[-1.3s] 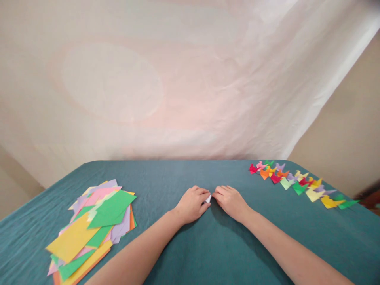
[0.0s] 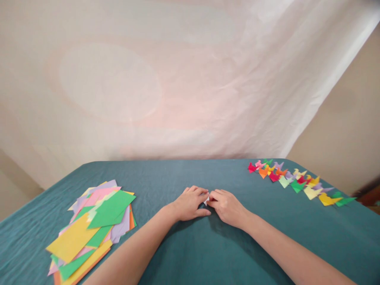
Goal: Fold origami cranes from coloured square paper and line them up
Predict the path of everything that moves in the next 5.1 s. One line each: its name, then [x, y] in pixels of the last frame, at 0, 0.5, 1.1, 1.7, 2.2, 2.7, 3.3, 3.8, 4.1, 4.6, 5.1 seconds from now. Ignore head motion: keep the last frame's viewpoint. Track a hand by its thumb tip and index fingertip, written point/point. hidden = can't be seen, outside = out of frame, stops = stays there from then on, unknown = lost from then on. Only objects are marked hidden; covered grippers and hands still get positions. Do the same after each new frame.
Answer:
left hand: [211, 215]/[213, 199] [210, 215]/[213, 201] [210, 217]/[212, 198] [210, 216]/[213, 200] [210, 217]/[214, 199] [208, 213]/[211, 193] [204, 206]/[209, 188] [198, 198]/[207, 186] [200, 195]/[204, 189] [202, 199]/[206, 197] [202, 199]/[205, 197]
right hand: [210, 206]/[208, 206] [210, 207]/[207, 210] [216, 198]/[210, 199] [209, 208]/[209, 207] [213, 204]/[206, 206] [214, 201]/[207, 200] [210, 197]/[206, 196] [208, 195]/[204, 195] [207, 195]/[204, 195] [206, 196]/[204, 195] [207, 198]/[203, 195]

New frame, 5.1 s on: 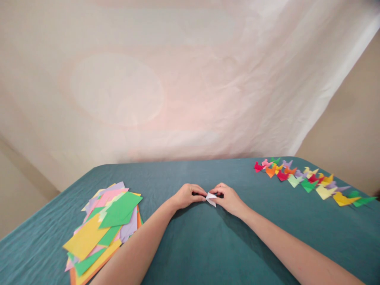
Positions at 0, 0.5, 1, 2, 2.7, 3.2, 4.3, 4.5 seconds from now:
left hand: [206, 200]/[210, 197] [208, 200]/[209, 197] [209, 199]/[210, 194] [213, 195]/[211, 193] stops

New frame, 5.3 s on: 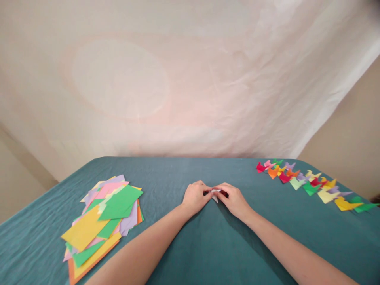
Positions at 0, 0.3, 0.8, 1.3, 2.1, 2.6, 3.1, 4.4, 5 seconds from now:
left hand: [214, 192]/[216, 191] [213, 192]/[215, 191] [213, 191]/[214, 190] [213, 191]/[215, 191] [212, 191]/[214, 190] [211, 192]/[215, 191] [210, 194]/[215, 191] [209, 193]/[209, 196] [206, 193]/[210, 192]

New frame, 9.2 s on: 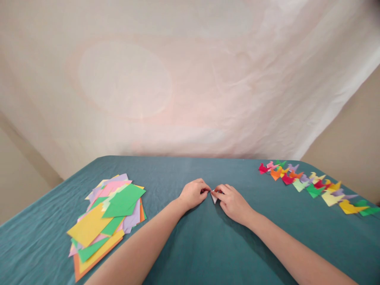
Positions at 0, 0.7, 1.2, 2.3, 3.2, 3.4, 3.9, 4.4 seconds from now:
pale lavender folded origami paper: [214, 197] [214, 197] [214, 197] [215, 195] [216, 196] [215, 195] [219, 202] [223, 204]
left hand: [206, 192]/[212, 192] [205, 192]/[215, 191] [206, 193]/[216, 192] [206, 198]/[216, 193] [217, 197]/[211, 192] [216, 198]/[211, 191] [222, 206]/[217, 195] [226, 215]/[222, 194]
right hand: [222, 199]/[211, 195] [221, 200]/[212, 197] [220, 200]/[212, 198] [233, 215]/[213, 206] [233, 218]/[213, 208] [231, 214]/[214, 208] [231, 198]/[226, 195] [227, 200]/[225, 205]

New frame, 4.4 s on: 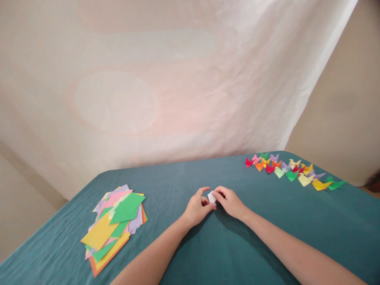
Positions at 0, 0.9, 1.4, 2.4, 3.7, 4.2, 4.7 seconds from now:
left hand: [215, 206]/[211, 189] [214, 204]/[210, 189] [208, 195]/[210, 194] [204, 196]/[208, 193] [207, 199]/[210, 201] [209, 199]/[209, 201] [209, 202]/[210, 201]
right hand: [214, 193]/[214, 199] [215, 191]/[216, 199] [213, 194]/[215, 202] [213, 197]/[212, 197] [212, 201]/[206, 200] [213, 203]/[206, 198] [213, 202]/[205, 197]

